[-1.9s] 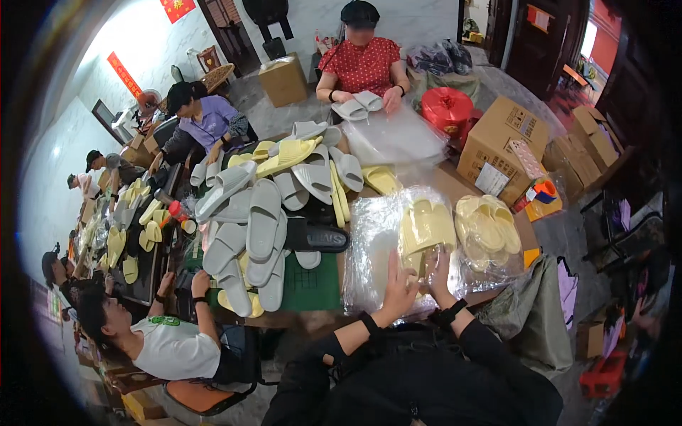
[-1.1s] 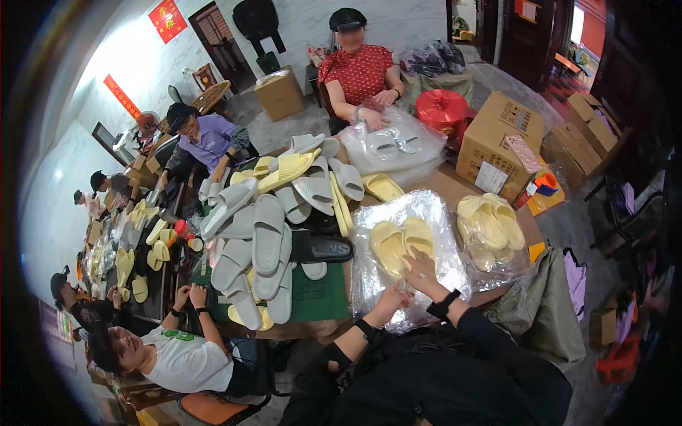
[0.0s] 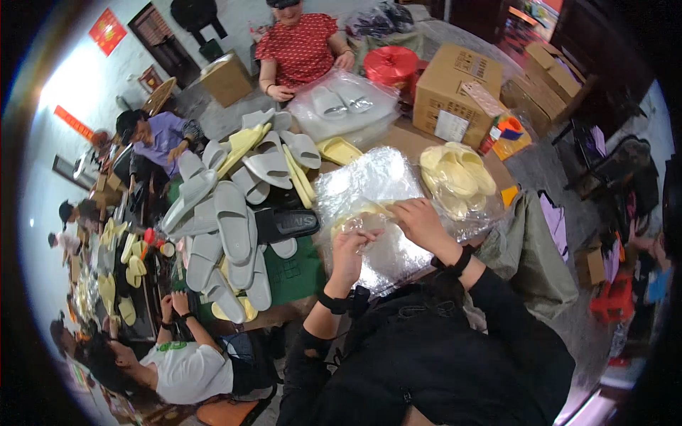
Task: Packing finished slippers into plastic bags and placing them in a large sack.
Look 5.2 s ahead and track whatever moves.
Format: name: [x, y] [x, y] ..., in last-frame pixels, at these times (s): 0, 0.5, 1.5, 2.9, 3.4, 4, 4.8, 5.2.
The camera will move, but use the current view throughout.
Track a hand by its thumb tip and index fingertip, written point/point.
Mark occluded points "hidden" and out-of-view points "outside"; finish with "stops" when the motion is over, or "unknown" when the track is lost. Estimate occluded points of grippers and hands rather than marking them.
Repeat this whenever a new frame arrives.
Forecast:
yellow slipper pair in clear bag: [368, 218] [409, 126] [426, 153] stops
grey slipper pair: hidden hidden hidden [365, 192] [384, 191] [370, 185] stops
left hand: [363, 241]/[372, 232] [384, 251]/[383, 242] [324, 245]/[318, 235] [380, 225]/[375, 221] [410, 240]/[404, 236] [398, 268]/[399, 252] [393, 267]/[397, 257] [398, 270]/[390, 256]
right hand: [400, 221]/[390, 204] [431, 137]/[422, 132] [391, 263]/[379, 254] [399, 242]/[398, 230] [411, 207]/[419, 192] [392, 175]/[393, 162] [376, 210]/[375, 205] [377, 201]/[373, 180]

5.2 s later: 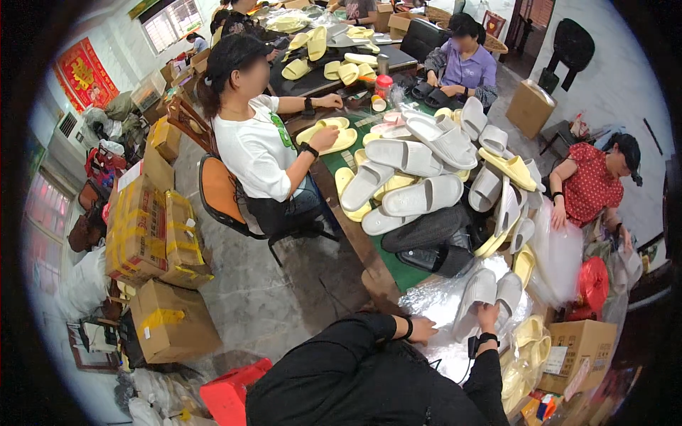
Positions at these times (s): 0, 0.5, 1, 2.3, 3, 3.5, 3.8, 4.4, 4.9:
grey slipper pair: [490, 298] [482, 298] [454, 338] [461, 358] [483, 339] [477, 274] [469, 330] [461, 301] [473, 299]
clear plastic bag: hidden hidden [439, 313] [460, 307] [472, 313] [477, 274] [466, 327] [464, 299] [472, 301]
left hand: [423, 345]/[434, 333] [418, 343]/[437, 345] [425, 334]/[445, 321] [467, 320]/[479, 310] [467, 337]/[490, 335] [492, 343]/[506, 343] [503, 314]/[506, 317] [508, 312]/[504, 318] [512, 328]/[510, 334]
right hand: [481, 306]/[499, 297] [486, 313]/[501, 304] [468, 364]/[472, 351] [466, 366]/[470, 357] [465, 349]/[476, 346] [476, 304]/[488, 294] [464, 328]/[475, 318] [454, 365]/[493, 358] [481, 356]/[480, 353]

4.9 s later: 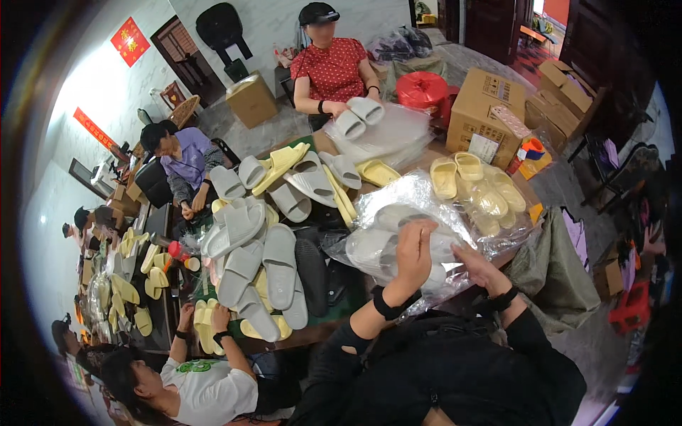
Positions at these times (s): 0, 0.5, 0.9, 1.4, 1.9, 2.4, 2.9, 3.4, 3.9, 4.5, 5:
grey slipper pair: [392, 243] [406, 201] [449, 158] [468, 166] [440, 167] stops
clear plastic bag: [392, 247] [411, 205] [453, 161] [472, 169] [447, 173] stops
black slipper pair: [322, 275] [322, 275] [322, 275] [322, 275] [322, 275] [327, 261] [323, 241] [423, 227] [422, 239] [423, 245] [423, 245]
left hand: [423, 228]/[430, 228] [459, 237]/[462, 229] [452, 251]/[446, 229] [428, 280]/[424, 263] [402, 266]/[389, 249] [329, 284]/[306, 276] [329, 258]/[316, 254] [395, 234]/[394, 234] [399, 248]/[391, 253] [436, 272]/[435, 257] [432, 290]/[435, 272]
right hand: [451, 247]/[450, 242] [459, 219]/[453, 213] [484, 163]/[479, 160] [510, 161]/[507, 160] [431, 268]/[423, 256] [427, 279]/[420, 267] [418, 288]/[405, 271] [417, 281]/[408, 273] [431, 296]/[423, 290] [456, 205]/[468, 190] [469, 193]/[484, 179]

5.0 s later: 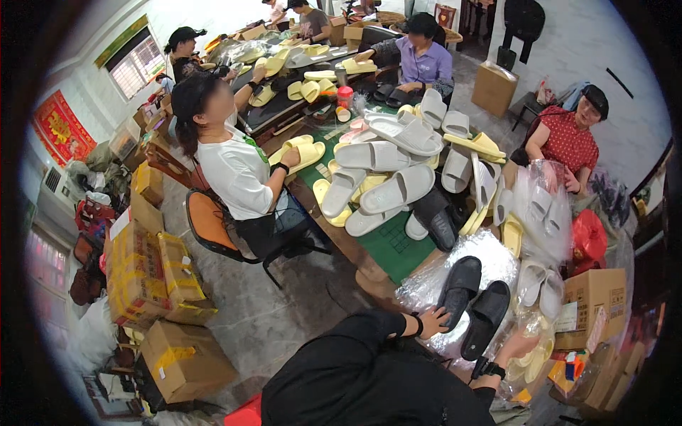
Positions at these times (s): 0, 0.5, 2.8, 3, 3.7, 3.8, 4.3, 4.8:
grey slipper pair: [540, 288] [540, 288] [536, 295] [537, 310] [533, 391] [534, 401] outside outside
clear plastic bag: [538, 295] [538, 295] [541, 306] [541, 322] [530, 405] [530, 414] outside outside
yellow slipper pair in clear bag: [532, 349] [532, 349] [549, 332] [560, 325] outside outside hidden outside
large grey-green woven sack: [497, 424] [497, 424] [497, 424] [497, 424] [497, 424] [497, 424] outside outside
left hand: [430, 334]/[447, 330] [429, 331]/[434, 326] [423, 303]/[429, 304] [411, 303]/[417, 305] [439, 360]/[441, 362] [440, 365]/[443, 367] outside/[437, 422] [423, 387]/[431, 386]
right hand: [528, 326]/[543, 334] [521, 324]/[517, 327] [544, 343]/[545, 344] [557, 328]/[560, 325] outside outside unknown

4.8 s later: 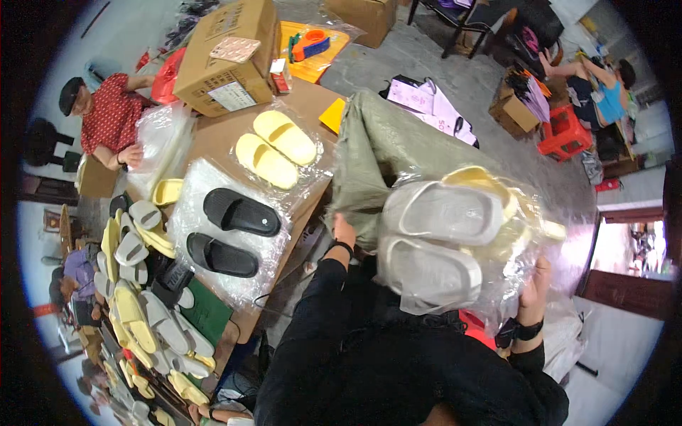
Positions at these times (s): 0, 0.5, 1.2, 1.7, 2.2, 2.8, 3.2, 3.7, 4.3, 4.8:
grey slipper pair: [439, 243] [409, 206] [369, 189] hidden hidden hidden hidden hidden hidden hidden
clear plastic bag: [453, 247] [419, 201] [375, 191] hidden hidden hidden hidden hidden hidden hidden
yellow slipper pair in clear bag: [501, 208] [452, 222] [409, 211] [403, 205] [354, 217] hidden hidden hidden hidden hidden
yellow slipper pair in clear bag: [276, 148] [276, 148] [276, 148] [276, 148] [276, 148] [267, 166] [378, 197] [397, 209] [404, 216] [360, 232]
large grey-green woven sack: [400, 154] [405, 171] [384, 168] [367, 166] [359, 171] [366, 194] [373, 201] [385, 213] [396, 199] [386, 207]
left hand: [346, 235]/[344, 224] [365, 256]/[369, 246] [371, 269]/[378, 264] [363, 267]/[378, 266] [354, 259]/[368, 255] [365, 255]/[371, 244] [365, 250]/[372, 236] [364, 258]/[359, 252] [363, 260]/[361, 256] [368, 264]/[369, 253]
right hand: [524, 259]/[520, 245] [471, 217]/[467, 211] [401, 191]/[401, 190] [376, 180]/[374, 182] [300, 199]/[296, 194] [296, 152]/[287, 139] [415, 139]/[407, 128] [454, 157]/[443, 157] [429, 170]/[427, 160] [396, 244]/[404, 237]

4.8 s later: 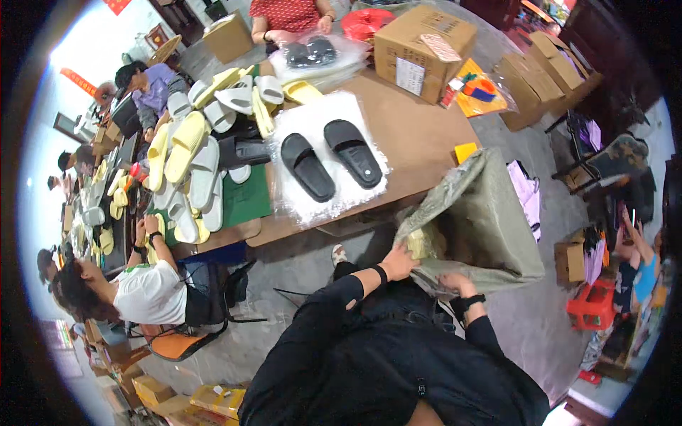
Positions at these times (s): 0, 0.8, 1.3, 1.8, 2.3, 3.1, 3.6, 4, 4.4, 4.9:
black slipper pair: [330, 160] [330, 160] [329, 163] [315, 157] [320, 159] [364, 192] [361, 185] [368, 175] [362, 163] [351, 150]
clear plastic bag: hidden hidden hidden hidden hidden [313, 162] [309, 162] [312, 161] [315, 154] [322, 140]
large grey-green woven sack: [471, 229] [440, 157] stops
left hand: [408, 270]/[414, 264] [320, 222]/[320, 213] [322, 224]/[323, 211] [323, 220]/[323, 219] [323, 214]/[326, 202] [322, 188]/[327, 170] [332, 176]/[332, 160] [331, 168]/[327, 154] [340, 173]/[341, 153] [353, 184]/[359, 163]
right hand: [435, 275]/[442, 276] [335, 190]/[337, 184] [338, 177]/[340, 169] [315, 177]/[315, 169] [327, 161]/[326, 154] [383, 187]/[378, 188] [375, 182]/[372, 177] [383, 185]/[385, 175] [372, 191]/[374, 180] [356, 162]/[361, 148]

